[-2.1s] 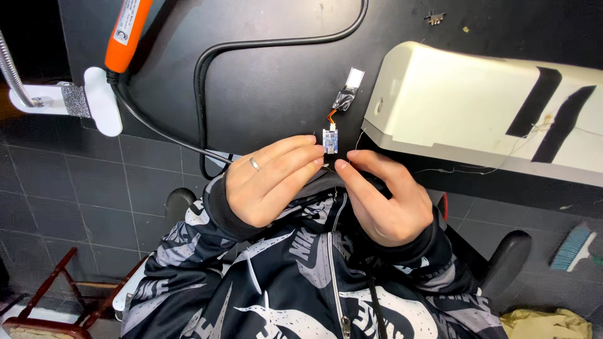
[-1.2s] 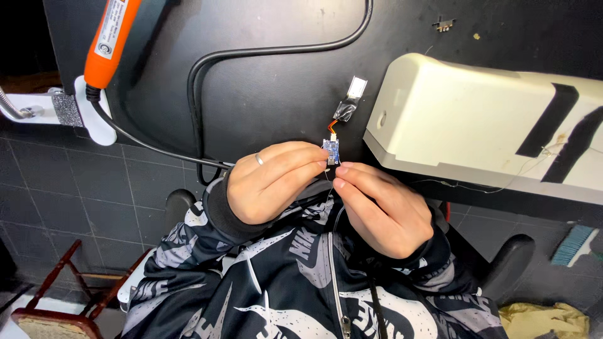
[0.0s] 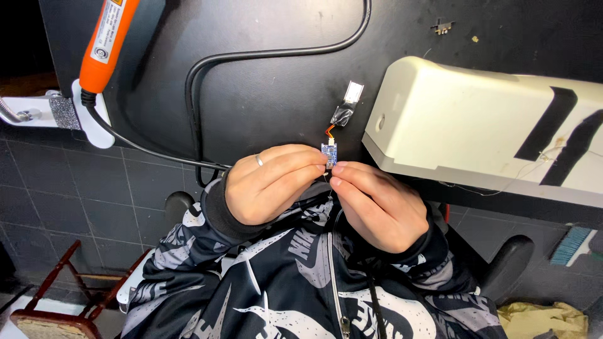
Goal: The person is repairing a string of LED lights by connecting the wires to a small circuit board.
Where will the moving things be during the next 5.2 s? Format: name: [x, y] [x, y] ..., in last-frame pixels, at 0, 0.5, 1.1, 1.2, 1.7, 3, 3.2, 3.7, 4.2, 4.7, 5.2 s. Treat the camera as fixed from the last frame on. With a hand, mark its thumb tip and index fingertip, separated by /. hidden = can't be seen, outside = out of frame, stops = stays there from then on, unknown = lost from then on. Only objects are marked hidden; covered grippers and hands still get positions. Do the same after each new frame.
short thin silver LED wire: [326, 180] [325, 181] [324, 180] [324, 180] [324, 179] [328, 209] [328, 224] [331, 230] [333, 223] [329, 233] [324, 207]
left hand: [321, 170]/[325, 171] [321, 170]/[325, 172] [320, 169]/[324, 173] [321, 169]/[324, 172] [321, 168]/[323, 172] [311, 214]/[316, 218] [317, 235]/[320, 237] [317, 254]/[322, 252] [317, 241]/[326, 232] [316, 229]/[318, 222] [306, 217]/[309, 212]
right hand: [336, 173]/[329, 178] [335, 169]/[331, 182] [338, 170]/[331, 179] [338, 170]/[332, 180] [339, 173]/[332, 184] [341, 201]/[337, 215] [329, 226]/[333, 220] [336, 223]/[339, 225] [339, 226]/[343, 222] [351, 215]/[340, 232] [349, 197]/[332, 209]

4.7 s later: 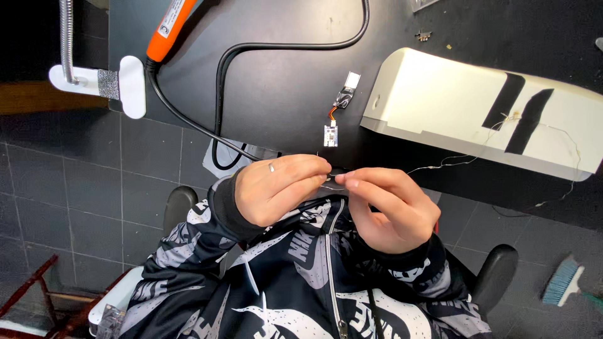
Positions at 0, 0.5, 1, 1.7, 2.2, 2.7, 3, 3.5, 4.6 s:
short thin silver LED wire: [333, 187] [329, 166] [329, 153] [331, 145] [333, 148] [335, 145] [333, 145] [335, 144] [339, 146]
left hand: [322, 182]/[324, 178] [313, 171]/[316, 169] [315, 146]/[321, 147] [317, 130]/[321, 130] [319, 133]/[324, 133] [316, 129]/[323, 129] [317, 127]/[323, 129] stops
right hand: [352, 175]/[343, 183] [351, 161]/[336, 168] [343, 156]/[335, 164] [345, 140]/[340, 151] [345, 141]/[342, 152] [350, 137]/[350, 149] [348, 137]/[347, 150] [350, 137]/[346, 147] [352, 135]/[349, 141]

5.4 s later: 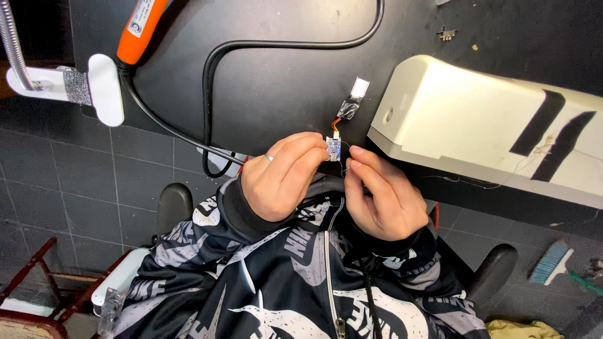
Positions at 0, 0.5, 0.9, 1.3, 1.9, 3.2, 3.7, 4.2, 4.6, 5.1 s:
right hand: [355, 153]/[351, 163] [355, 154]/[351, 163] [356, 154]/[352, 163] [356, 155]/[352, 164] [357, 153]/[352, 163] [357, 153]/[352, 160] [358, 155]/[353, 163] [348, 163]/[349, 172] [346, 170]/[349, 174] [347, 178]/[349, 168]

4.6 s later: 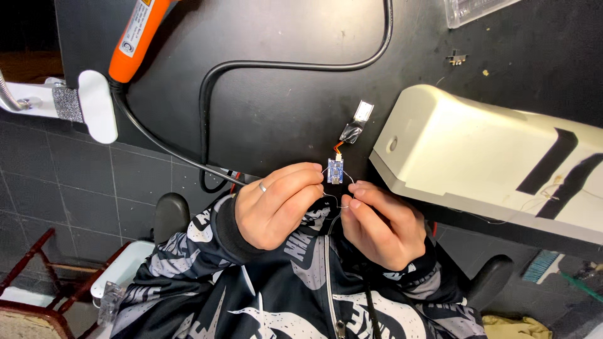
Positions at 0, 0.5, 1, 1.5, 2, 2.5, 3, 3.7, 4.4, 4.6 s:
left hand: [316, 192]/[324, 190] [317, 196]/[329, 192] [321, 205]/[336, 196] [321, 199]/[333, 193] [323, 193]/[330, 192] [321, 192]/[328, 190] [322, 192]/[329, 189] [324, 192]/[331, 189] [323, 190]/[327, 191] [325, 190]/[327, 192]

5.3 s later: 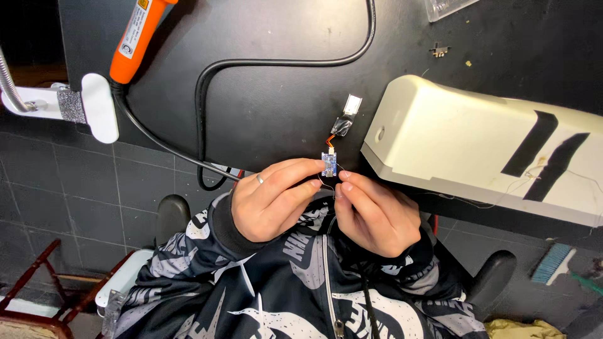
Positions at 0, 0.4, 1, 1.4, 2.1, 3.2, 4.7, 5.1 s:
short thin silver LED wire: [332, 188] [336, 198] [332, 198] [333, 205] [305, 196] [330, 186] [331, 214] [334, 224]
left hand: [314, 185]/[320, 183] [326, 195]/[332, 196] [316, 217]/[320, 221] [321, 240]/[323, 239] [267, 199]/[278, 195] [313, 152]/[315, 152] [324, 189]/[323, 191] [329, 204]/[332, 204]
right hand: [344, 186]/[342, 183] [350, 185]/[347, 183] [350, 183]/[349, 184] [348, 182]/[345, 185] [334, 189]/[336, 188] [348, 181]/[355, 180] [340, 191]/[345, 201] [345, 198]/[354, 206]

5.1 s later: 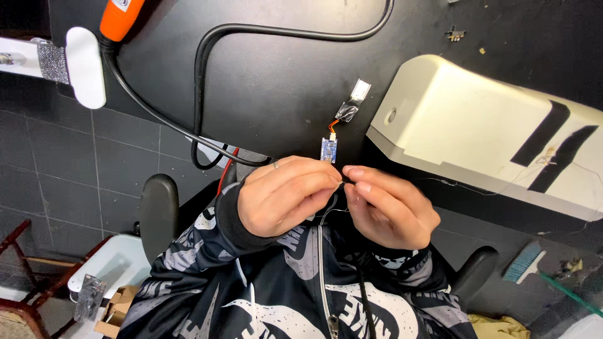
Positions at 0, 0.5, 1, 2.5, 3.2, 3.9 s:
short thin silver LED wire: [336, 207] [329, 189] [323, 174] [322, 175] [344, 152] [343, 153]
left hand: [333, 185]/[335, 185] [319, 163]/[322, 163] [319, 140]/[321, 142] [331, 143]/[329, 143] [331, 147]/[335, 145] [337, 144]/[340, 145]
right hand: [348, 181]/[357, 190] [354, 165]/[348, 172] [346, 155]/[346, 161] stops

